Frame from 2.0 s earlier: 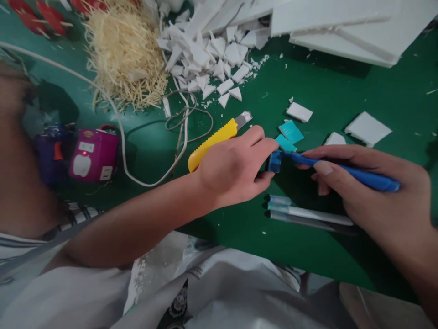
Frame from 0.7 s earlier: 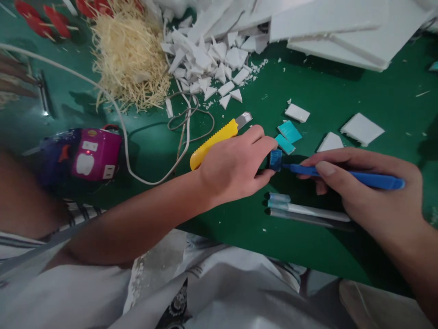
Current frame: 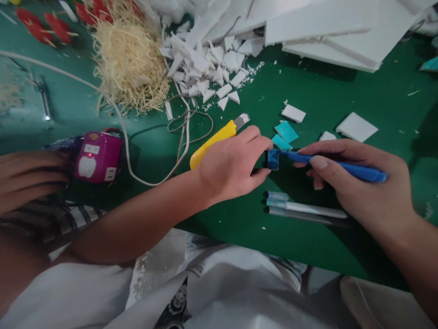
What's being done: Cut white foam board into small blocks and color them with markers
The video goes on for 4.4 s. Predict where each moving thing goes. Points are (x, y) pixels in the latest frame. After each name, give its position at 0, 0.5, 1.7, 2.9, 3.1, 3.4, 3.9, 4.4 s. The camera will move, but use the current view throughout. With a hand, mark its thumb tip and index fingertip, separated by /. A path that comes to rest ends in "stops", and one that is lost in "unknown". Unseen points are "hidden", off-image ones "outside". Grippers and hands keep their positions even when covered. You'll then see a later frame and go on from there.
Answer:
blue marker: (335, 166) (336, 175) (341, 163) (339, 158) (352, 163) (344, 165) (339, 175) (340, 171)
right hand: (301, 155)/(299, 155) (300, 160)/(298, 166) (310, 155)/(304, 163) (308, 149)/(302, 155) (312, 145)/(306, 160) (307, 152)/(304, 157) (300, 162)/(300, 167) (312, 155)/(304, 164)

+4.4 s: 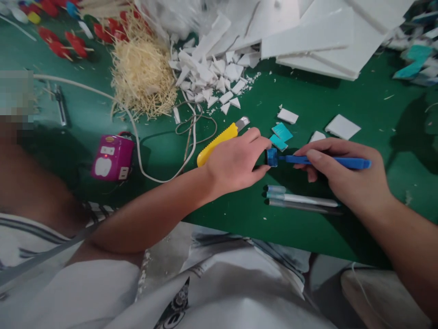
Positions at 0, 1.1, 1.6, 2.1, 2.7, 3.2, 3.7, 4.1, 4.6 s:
blue marker: (325, 162) (330, 165) (329, 165) (333, 173) (326, 165) (326, 161) (327, 169) (324, 162) (327, 165)
left hand: (262, 164)/(264, 150) (262, 164)/(263, 152) (264, 163)/(265, 150) (282, 175)/(285, 166) (266, 165)/(265, 147) (267, 165)/(266, 152) stops
right hand: (301, 149)/(297, 158) (305, 156)/(299, 161) (307, 159)/(300, 163) (300, 163)/(301, 164) (299, 157)/(298, 159) (299, 155)/(295, 154) (296, 155)/(293, 162) (298, 155)/(294, 158) (300, 155)/(295, 161)

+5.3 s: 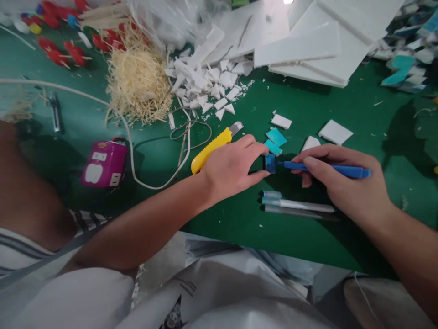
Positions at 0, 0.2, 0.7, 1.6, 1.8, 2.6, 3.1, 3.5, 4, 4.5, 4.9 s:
left hand: (264, 171)/(262, 157) (263, 171)/(262, 156) (265, 171)/(263, 156) (265, 171)/(262, 156) (265, 170)/(262, 156) (259, 170)/(265, 156) (262, 170)/(263, 157) (256, 169)/(265, 156) (255, 165)/(262, 156) (268, 171)/(251, 158) (264, 166)/(258, 156)

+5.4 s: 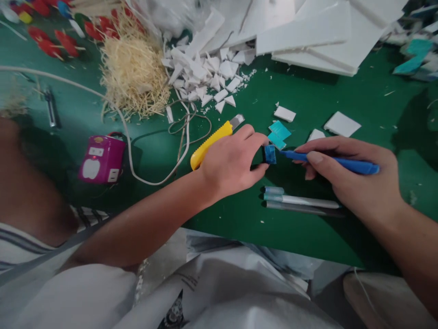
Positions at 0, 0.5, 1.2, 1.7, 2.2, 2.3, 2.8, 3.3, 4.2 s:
right hand: (299, 152)/(296, 154) (293, 152)/(292, 154) (292, 155)/(291, 158) (295, 153)/(293, 158) (295, 155)/(293, 160) (294, 154)/(294, 161) (299, 152)/(296, 159) (299, 154)/(297, 163) (301, 151)/(300, 162)

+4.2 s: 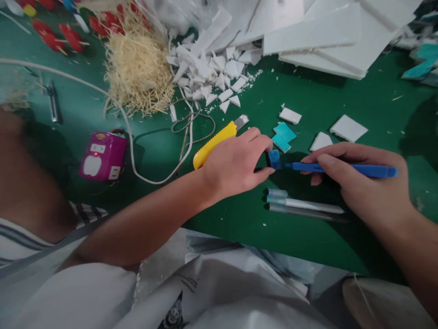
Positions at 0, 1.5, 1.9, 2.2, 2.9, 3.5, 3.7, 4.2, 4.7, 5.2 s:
blue marker: (342, 169) (382, 145) (404, 142) (390, 152) (368, 164) (363, 173) (372, 173) (304, 187) (301, 184) (301, 184)
clear cap of blue marker: (277, 193) (277, 193) (279, 183) (283, 170) (288, 157) (295, 168) (300, 169) (280, 182) hidden hidden
clear cap of white marker: (276, 200) (276, 200) (276, 200) (276, 200) (276, 200) (276, 200) (276, 200) (276, 200) (278, 207) (288, 194)
left hand: (267, 166)/(266, 152) (276, 191)/(268, 187) (276, 186)/(272, 180) (280, 170)/(277, 169) (285, 159)/(286, 158) (306, 176)/(299, 172) (313, 176)/(306, 174) (284, 181)/(277, 183) (271, 199)/(265, 198) (273, 187)/(268, 192)
right hand: (308, 154)/(306, 165) (358, 127)/(354, 126) (391, 125)/(385, 130) (378, 136)/(379, 146) (349, 148)/(333, 152) (342, 176)/(326, 162) (363, 177)/(339, 163) (352, 131)/(345, 132) (348, 150)/(344, 136) (346, 151)/(340, 138)

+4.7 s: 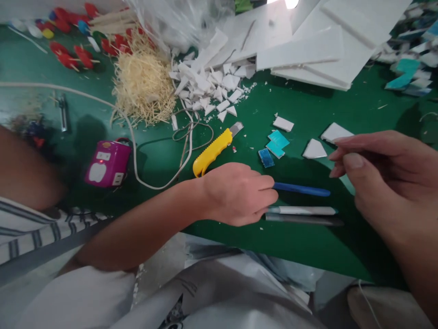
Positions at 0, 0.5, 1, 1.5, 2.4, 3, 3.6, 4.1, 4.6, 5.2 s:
dark blue foam block: (266, 158) (266, 158) (266, 158) (266, 158) (266, 158) (266, 158) (273, 161) (275, 136) (271, 133) (267, 129)
white marker with teal end: (301, 210) (304, 205) (318, 182) (307, 184) (314, 182) (380, 133) (396, 134) (404, 138) (409, 134) (400, 137)
clear cap of white marker: (273, 210) (282, 198) (281, 179) (282, 182) (286, 177) hidden hidden hidden hidden hidden
turquoise foam block: (279, 139) (279, 139) (279, 139) (279, 139) (279, 139) (279, 139) (284, 142) (285, 122) (284, 119) (283, 116)
turquoise foam block: (275, 149) (275, 149) (275, 149) (275, 149) (275, 149) (275, 149) (279, 152) (279, 129) (278, 127) (276, 124)
small white rectangular foam block: (283, 123) (283, 123) (283, 123) (283, 123) (283, 123) (283, 123) (283, 123) (283, 123) (297, 111) (285, 137)
left hand: (265, 203)/(260, 202) (268, 191)/(263, 197) (279, 182)/(275, 179) (289, 188)/(288, 183) (276, 172)/(278, 175) (256, 160)/(255, 140) (265, 163)/(273, 134) (265, 141)/(272, 108) (289, 114)/(306, 93) (281, 180)/(272, 168)
right hand: (333, 156)/(327, 143) (331, 157)/(323, 146) (317, 190)/(304, 172) (297, 185)/(289, 183) (286, 189)/(310, 189) (369, 146)/(367, 110) (373, 145)/(365, 119) (371, 147)/(368, 124) (377, 137)/(393, 103) (376, 139)/(396, 104)

